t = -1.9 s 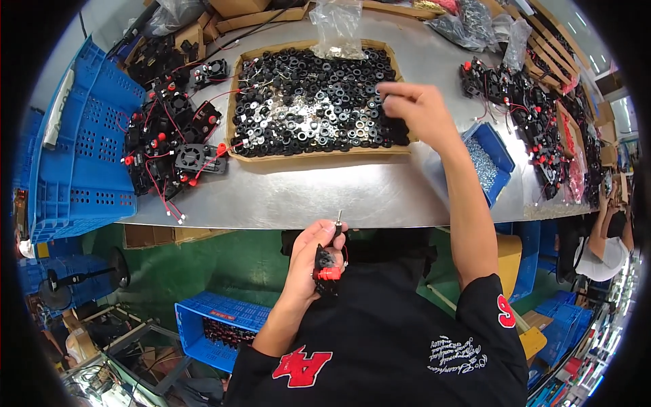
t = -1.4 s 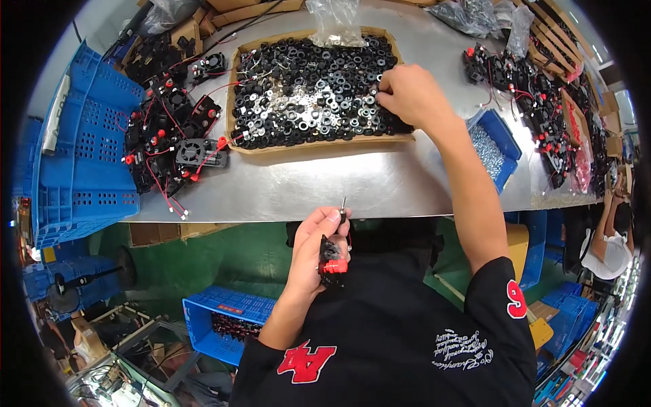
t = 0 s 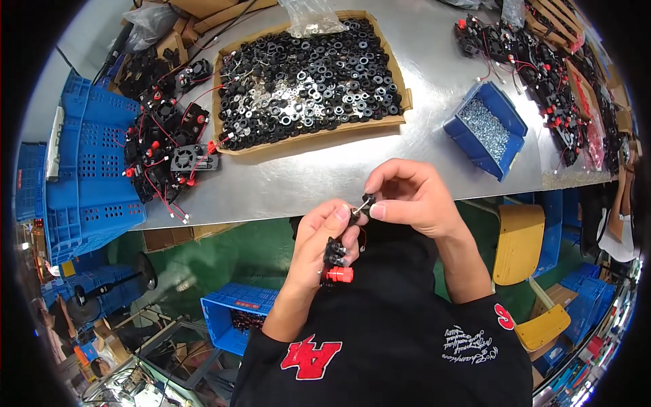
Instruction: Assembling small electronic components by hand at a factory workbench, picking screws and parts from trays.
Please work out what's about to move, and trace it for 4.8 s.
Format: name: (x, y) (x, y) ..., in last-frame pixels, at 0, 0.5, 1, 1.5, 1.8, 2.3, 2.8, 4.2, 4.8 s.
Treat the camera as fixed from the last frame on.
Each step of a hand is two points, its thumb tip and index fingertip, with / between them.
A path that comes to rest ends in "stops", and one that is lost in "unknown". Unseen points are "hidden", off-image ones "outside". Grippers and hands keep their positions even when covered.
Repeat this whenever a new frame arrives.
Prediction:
black fan panel with red terminal: (336, 260) (340, 246) (344, 214) (357, 229) (364, 218) (364, 213) (347, 212) (320, 202) (319, 206)
black binding post: (356, 214) (352, 194) (385, 181) (376, 204) (371, 217) (370, 210) (354, 209) (330, 200) (327, 204)
black plastic washer: (369, 199) (350, 197) hidden hidden hidden hidden hidden hidden hidden
left hand: (343, 204)/(364, 218) (334, 184)/(356, 200) (318, 181)/(356, 178) (372, 251)/(357, 183) (377, 239)/(372, 194) (371, 226)/(373, 196) (358, 224)/(357, 199) (336, 212)/(321, 186) (332, 216)/(322, 192)
right hand: (377, 209)/(373, 187) (355, 195)/(349, 185) (395, 187)/(378, 169) (381, 217)/(376, 199) (388, 217)/(380, 198) (388, 204)/(378, 192) (382, 226)/(381, 196) (343, 200)/(338, 191) (345, 136)/(345, 130)

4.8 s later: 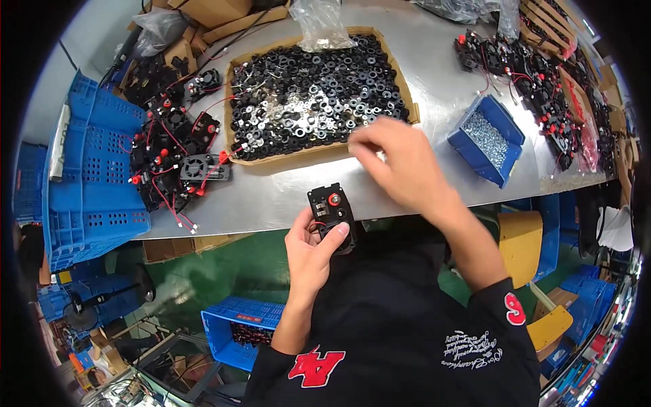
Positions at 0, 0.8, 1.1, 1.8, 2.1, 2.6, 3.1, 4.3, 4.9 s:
black fan panel with red terminal: (332, 216) (338, 213) (345, 197) (342, 170) (321, 172) (344, 194) (347, 195) (363, 200) (373, 209)
black binding post: (340, 214) (348, 207) (355, 193) (338, 176) (331, 169) (344, 181) (357, 192) (373, 197) (381, 210)
small metal lug washer: (351, 149) (346, 205) (354, 192) hidden hidden hidden hidden hidden hidden
black ring washer: hidden hidden hidden hidden (369, 162) (359, 191) (357, 192) (373, 197) hidden
left hand: (345, 225)/(334, 202) (353, 221)/(339, 198) (362, 204)/(349, 184) (343, 183)/(336, 151) (337, 179)/(318, 159) (360, 201)/(346, 180) (360, 202)/(350, 185) (376, 208)/(365, 185) (385, 222)/(377, 194)
right hand: (359, 148)/(359, 142) (360, 203)/(359, 197) (379, 181)/(377, 175) (358, 165)/(342, 154) (373, 158)/(355, 151) (369, 192)/(361, 189) (398, 176)/(389, 170) (400, 194)/(395, 181) (439, 186)/(440, 177)

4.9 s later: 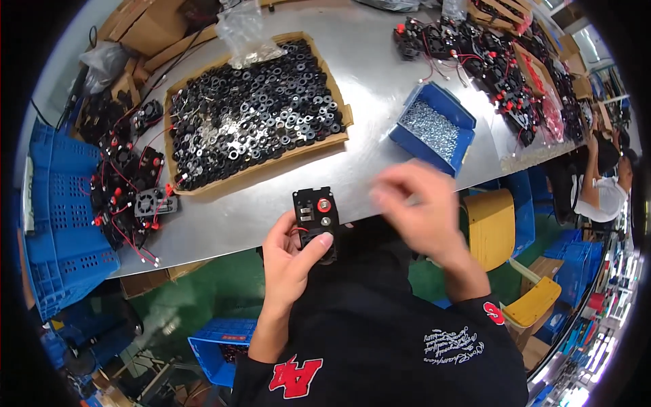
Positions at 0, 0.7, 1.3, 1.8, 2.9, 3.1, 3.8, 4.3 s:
black fan panel with red terminal: (316, 222) (326, 218) (330, 217) (322, 216) (315, 214) (314, 213) (318, 212) (309, 209)
black binding post: (325, 221) (336, 215) (335, 215) (334, 215) (326, 213) (325, 212) (330, 210) (319, 207)
small silver nut: hidden hidden (343, 223) (355, 194) (363, 167) (365, 168) hidden hidden
left hand: (329, 233)/(320, 205) (341, 232)/(329, 203) (346, 233)/(325, 204) (339, 230)/(315, 202) (331, 228)/(307, 201) (330, 228)/(306, 201) (333, 225)/(308, 198) (325, 220)/(301, 196)
right hand: (383, 188)/(383, 179) (445, 121)/(449, 118) (358, 226)/(352, 216) (367, 194)/(363, 185) (373, 168)/(372, 161) (377, 165)/(377, 161) (360, 190)/(360, 181) (369, 159)/(368, 154)

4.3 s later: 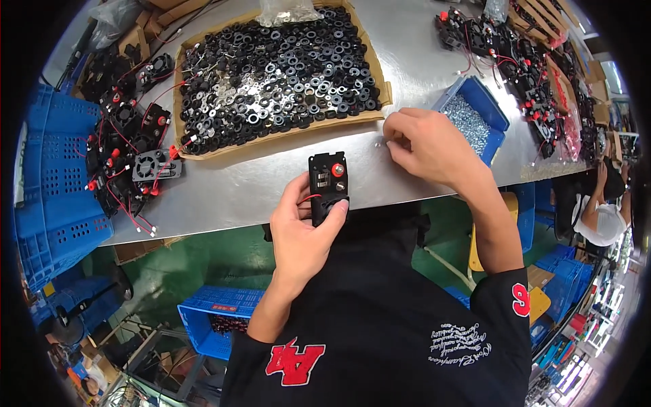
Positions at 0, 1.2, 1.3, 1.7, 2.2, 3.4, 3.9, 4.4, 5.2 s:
small silver nut: hidden (360, 171) (362, 164) (349, 180) (349, 177) (349, 179) (351, 181) (352, 183) hidden
right hand: (398, 143)/(397, 137) (380, 172)/(369, 165) (380, 170)/(369, 161) (360, 184)/(354, 172) (358, 180)/(353, 169) (356, 184)/(356, 171) (361, 179)/(361, 171) (360, 188)/(360, 174) (358, 182)/(358, 173)

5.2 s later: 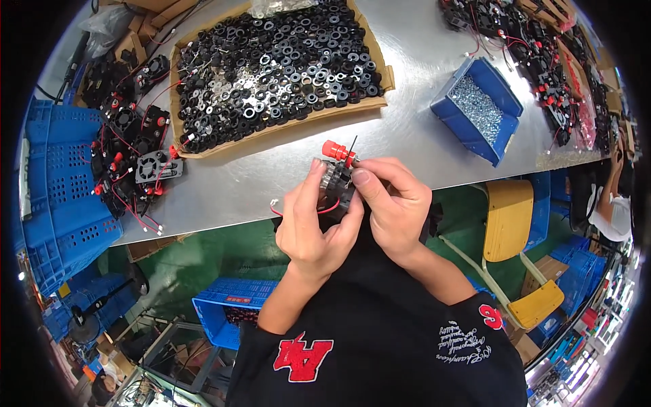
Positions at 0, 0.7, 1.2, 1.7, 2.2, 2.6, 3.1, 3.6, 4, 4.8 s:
black fan panel with red terminal: (337, 181) (333, 181) (325, 180) (315, 181) (307, 189) (254, 200) (114, 129) (104, 161) (109, 143) (109, 143)
black fan panel with red terminal: hidden hidden hidden hidden hidden hidden (576, 124) (559, 93) (558, 92) (314, 208)
left hand: (348, 188)/(320, 163) (347, 190)/(319, 160) (338, 190)/(308, 162) (333, 190)/(300, 165) (283, 195)/(322, 167) (234, 204)/(257, 181) (121, 134)/(95, 140) (112, 172)/(90, 182) (296, 200)/(293, 198) (325, 208)/(326, 181)
right hand: (359, 174)/(359, 165) (356, 187)/(360, 161) (349, 187)/(351, 167) (344, 189)/(347, 172) (390, 186)/(376, 170) (374, 187)/(375, 178) (518, 115)/(522, 111) (545, 83)/(544, 86) (561, 82)/(558, 80) (355, 188)/(328, 163)

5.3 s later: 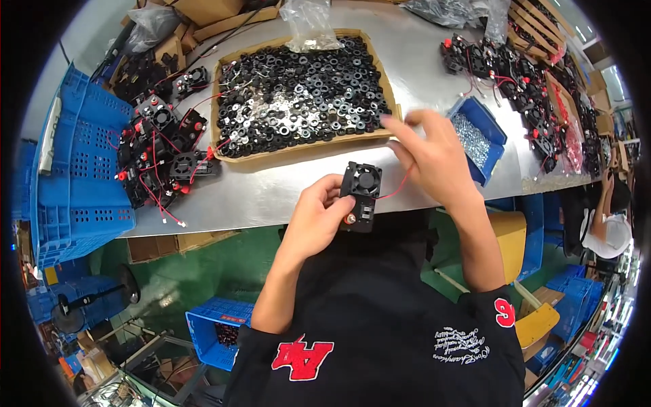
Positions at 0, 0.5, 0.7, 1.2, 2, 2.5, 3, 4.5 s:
black fan panel with red terminal: (359, 196) (371, 197) (382, 214) (325, 247) (292, 250) (294, 240) (321, 251) (336, 243)
black binding post: hidden hidden hidden hidden hidden (299, 80) (323, 209) (336, 208)
left hand: (352, 200)/(359, 186) (371, 217)/(350, 191) (382, 238)/(380, 195) (341, 251)/(339, 224) (309, 246)/(314, 225) (278, 217)/(311, 219) (312, 217)/(330, 206) (320, 212)/(330, 217)
right hand: (406, 149)/(395, 118) (396, 208)/(385, 192) (396, 215)/(385, 200) (342, 219)/(330, 218) (268, 86)/(268, 87) (304, 75)/(301, 76) (340, 211)/(334, 206) (347, 211)/(338, 198)

